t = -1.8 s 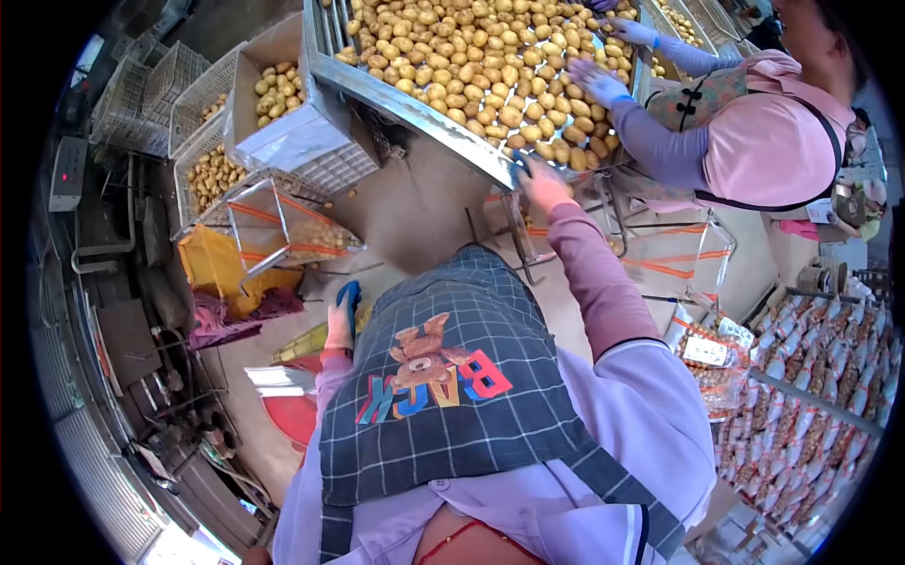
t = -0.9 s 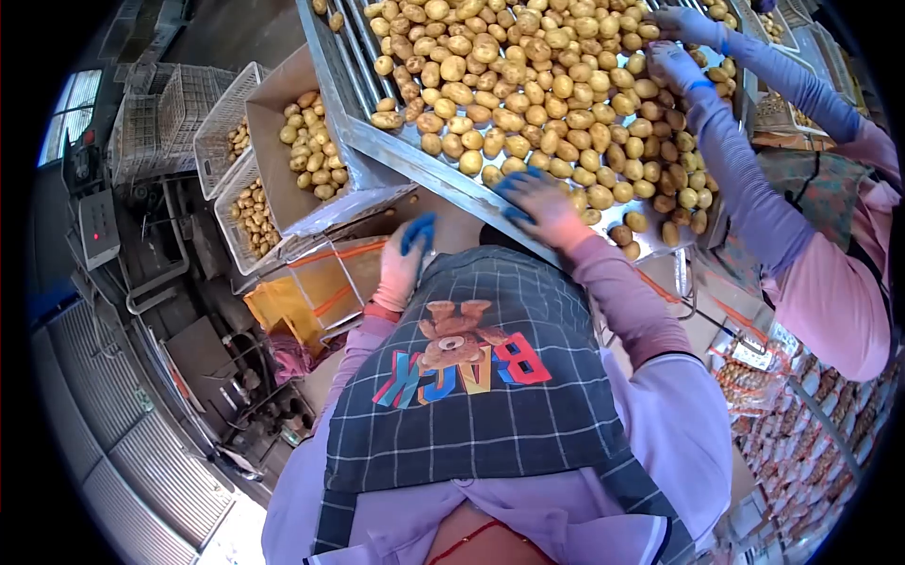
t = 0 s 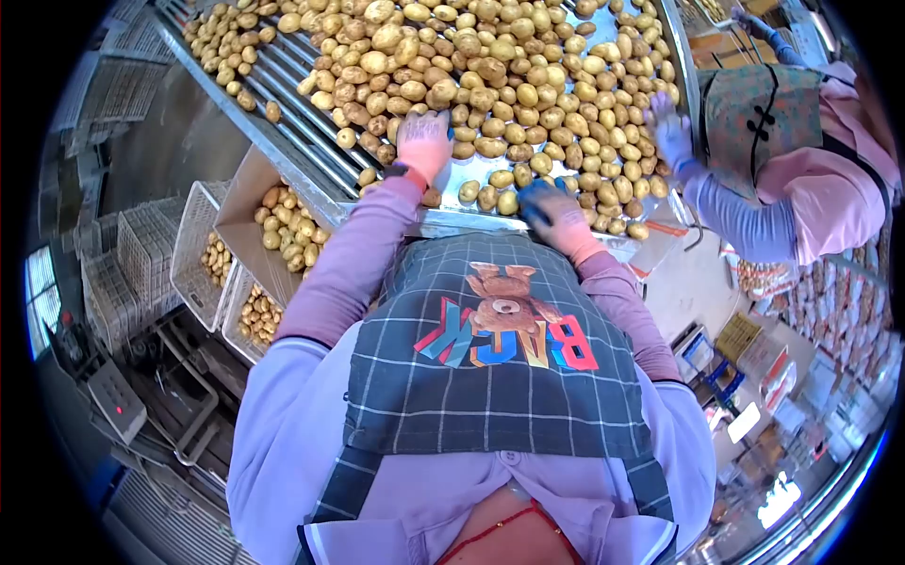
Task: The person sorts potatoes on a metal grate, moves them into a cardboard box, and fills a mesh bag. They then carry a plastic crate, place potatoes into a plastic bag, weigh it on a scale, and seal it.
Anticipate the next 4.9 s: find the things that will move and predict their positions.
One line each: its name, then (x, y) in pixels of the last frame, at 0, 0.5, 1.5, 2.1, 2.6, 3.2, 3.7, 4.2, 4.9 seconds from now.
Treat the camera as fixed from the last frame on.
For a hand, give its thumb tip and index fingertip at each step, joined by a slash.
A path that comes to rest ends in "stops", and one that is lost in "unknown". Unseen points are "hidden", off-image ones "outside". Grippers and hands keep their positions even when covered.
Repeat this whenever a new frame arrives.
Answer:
handful of small potatoes: hidden hidden hidden hidden hidden hidden (358, 157) (389, 171) (439, 196)
left hand: (450, 136)/(444, 119) (323, 149)/(334, 145) (377, 158)/(372, 133) (391, 182)/(383, 154) (456, 204)/(439, 194) (423, 120)/(415, 98) (348, 130)/(360, 128) (331, 74)/(324, 72) (452, 179)/(461, 170)
right hand: (536, 212)/(530, 192) (586, 183)/(590, 169) (560, 188)/(553, 161) (541, 139)/(534, 114) (537, 143)/(532, 120) (585, 183)/(586, 168) (470, 117)/(465, 105) (524, 172)/(516, 141) (454, 195)/(446, 169)

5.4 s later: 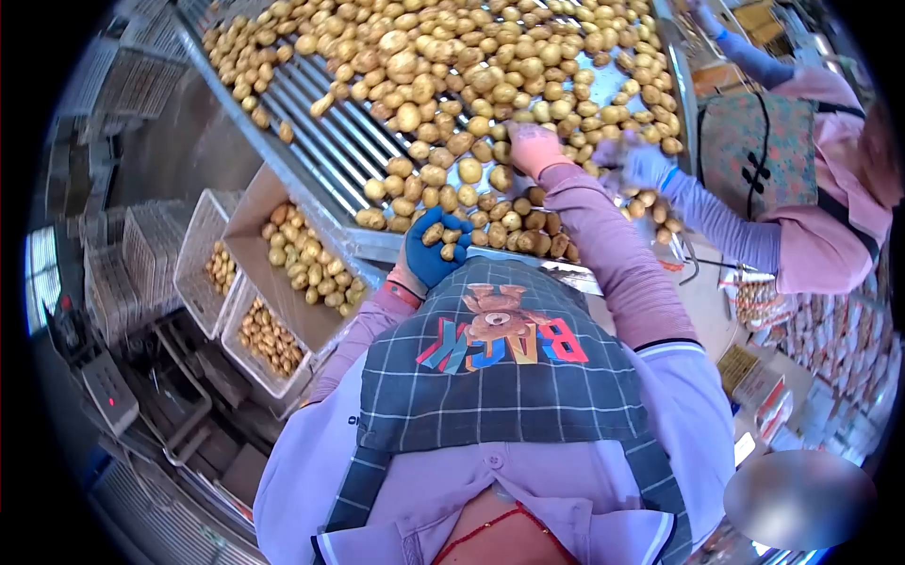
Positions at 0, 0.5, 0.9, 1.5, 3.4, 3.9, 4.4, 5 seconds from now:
handful of small potatoes: (443, 239) (374, 297) (358, 403) hidden hidden hidden hidden hidden
round pale blemished potato: hidden hidden hidden hidden hidden (391, 167) (262, 255) hidden
large brownish potato: hidden hidden hidden hidden hidden (423, 159) (256, 246) hidden
left hand: (428, 214)/(452, 220) (343, 283)/(364, 274) (338, 405)/(347, 393) (320, 180)/(289, 171) (400, 98)/(396, 83) (403, 183)/(404, 162) (240, 246)/(244, 237) (411, 173)/(403, 161)
right hand: (516, 139)/(512, 136) (407, 270)/(390, 256) (348, 177)/(344, 167) (550, 147)/(557, 129) (510, 144)/(511, 128) (431, 166)/(427, 139) (515, 157)/(513, 146) (498, 119)/(489, 102)

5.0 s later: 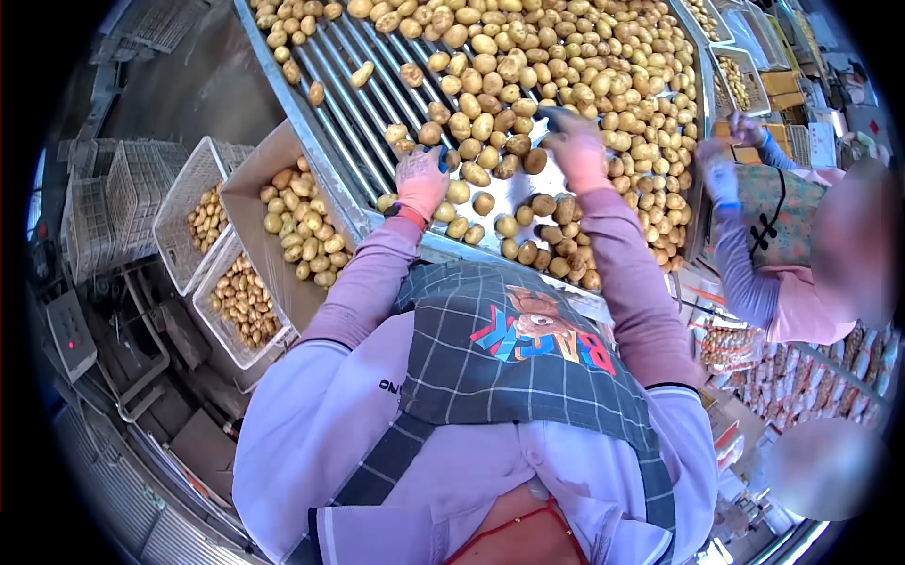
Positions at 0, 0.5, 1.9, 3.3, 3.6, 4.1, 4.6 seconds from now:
yellow potato: hidden (408, 194) (288, 171) hidden hidden hidden hidden
large round potato: hidden hidden hidden (494, 151) (553, 168) (234, 263) hidden
left hand: (444, 166)/(438, 152) (400, 191)/(413, 180) (288, 167)/(287, 164) (500, 169)/(494, 126) (571, 202)/(560, 140) (253, 260)/(235, 257) (422, 161)/(418, 127)
right hand: (547, 135)/(542, 116) (430, 190)/(420, 145) (519, 222)/(517, 211) (559, 263)/(562, 245) (559, 260)/(562, 239) (558, 255)/(562, 238) (487, 254)/(476, 232)

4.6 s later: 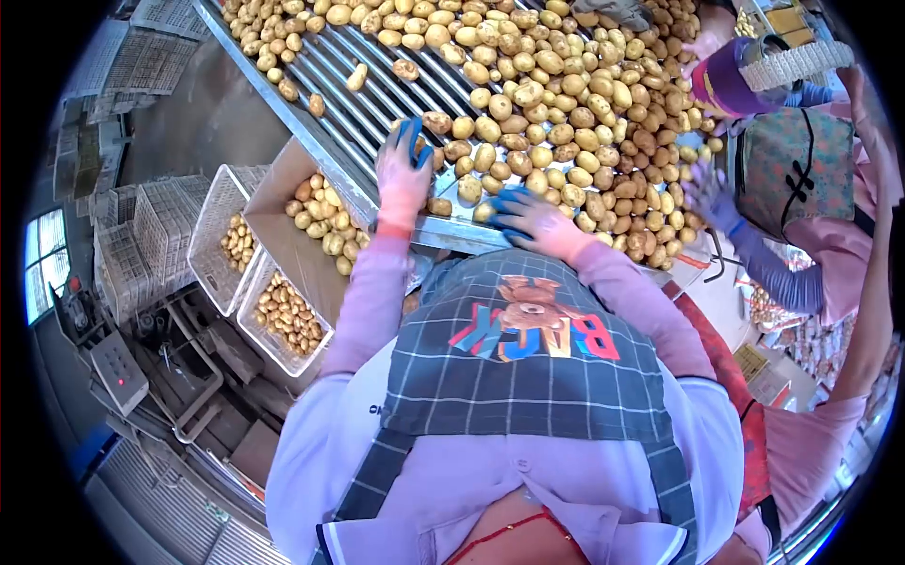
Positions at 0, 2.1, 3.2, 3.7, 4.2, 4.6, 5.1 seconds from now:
pale oval potato: hidden (470, 176) (290, 307) hidden hidden hidden hidden
left hand: (430, 154)/(419, 121) (468, 157)/(488, 152) (296, 322)/(274, 296) (363, 373)/(345, 355) (433, 210)/(400, 181) (468, 93)/(458, 76) (485, 194)/(476, 167)
right hand: (512, 237)/(498, 216) (515, 121)/(518, 101) (489, 195)/(483, 181) (474, 205)/(466, 192) (563, 252)/(559, 226) (616, 270)/(623, 254) (645, 160)/(652, 154)

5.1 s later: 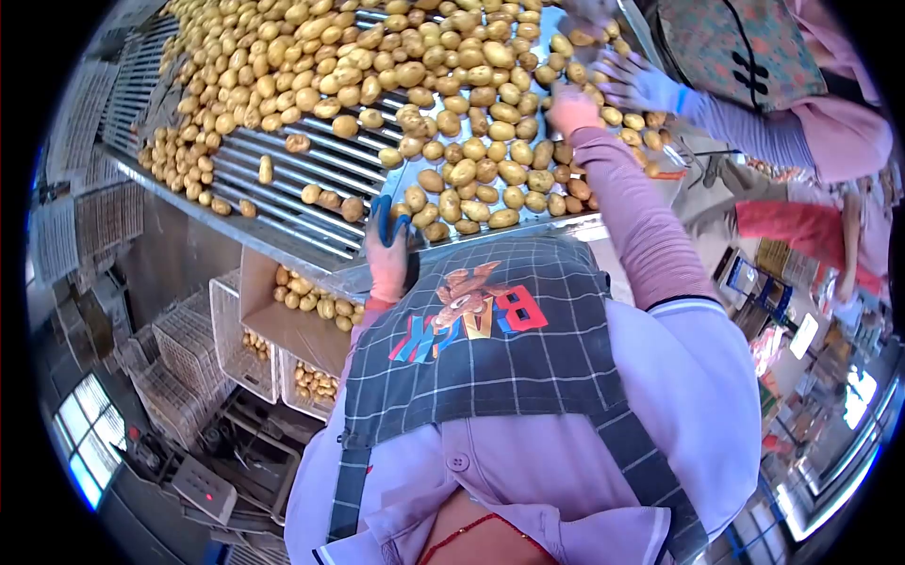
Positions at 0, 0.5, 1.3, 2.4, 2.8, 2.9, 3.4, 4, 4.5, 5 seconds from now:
small tan potato: hidden (422, 220) (416, 259) (432, 386) hidden hidden hidden hidden hidden hidden
left hand: (404, 222)/(387, 201) (382, 211)/(402, 195) (413, 234)/(427, 220) (418, 407)/(420, 394) (275, 311)/(257, 323) (279, 238)/(252, 244) (371, 161)/(365, 138) (298, 94)/(284, 80) (358, 255)/(327, 240) (366, 156)/(343, 148)
right hand: (555, 104)/(560, 94) (533, 153)/(530, 132) (413, 123)/(413, 107) (309, 245)/(293, 232) (486, 83)/(491, 61) (460, 129)/(464, 103) (470, 75)/(461, 55) (314, 81)/(305, 68) (461, 154)/(447, 125) (462, 147)/(465, 118)

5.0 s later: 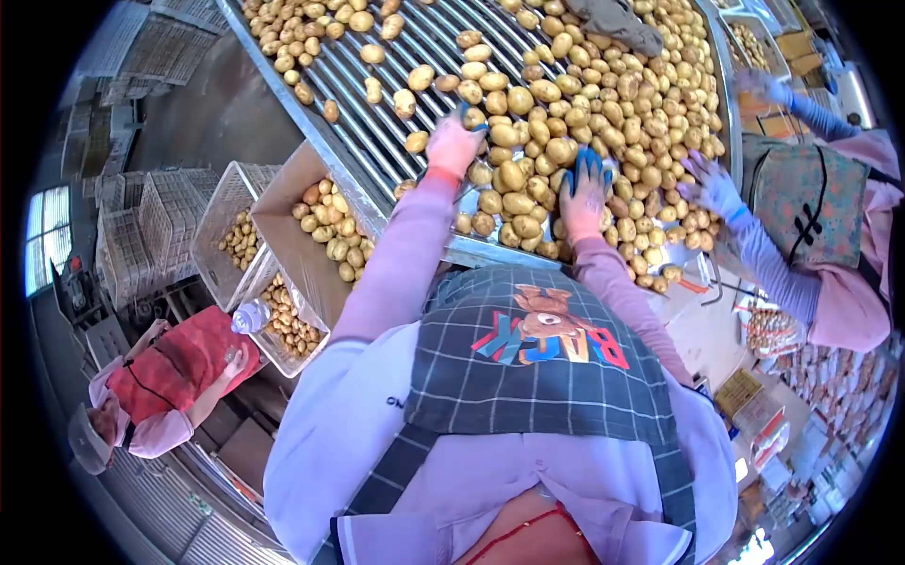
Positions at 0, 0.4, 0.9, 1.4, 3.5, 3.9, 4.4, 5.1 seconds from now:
golden potato: (472, 119) (203, 209) hidden hidden hidden hidden hidden hidden
large oval potato: hidden hidden hidden hidden (424, 199) (340, 271) hidden hidden
left hand: (489, 134)/(469, 113) (216, 194)/(201, 203) (234, 297)/(238, 311) (505, 183)/(497, 157) (429, 176)/(442, 175) (309, 248)/(314, 243) (469, 164)/(463, 136) (389, 20)/(376, 22)
right hand: (567, 176)/(583, 154) (580, 197)/(585, 169) (578, 192)/(584, 165) (617, 181)/(618, 163) (499, 243)/(495, 217) (575, 139)/(580, 121) (571, 205)/(566, 179) (559, 217)/(561, 187)

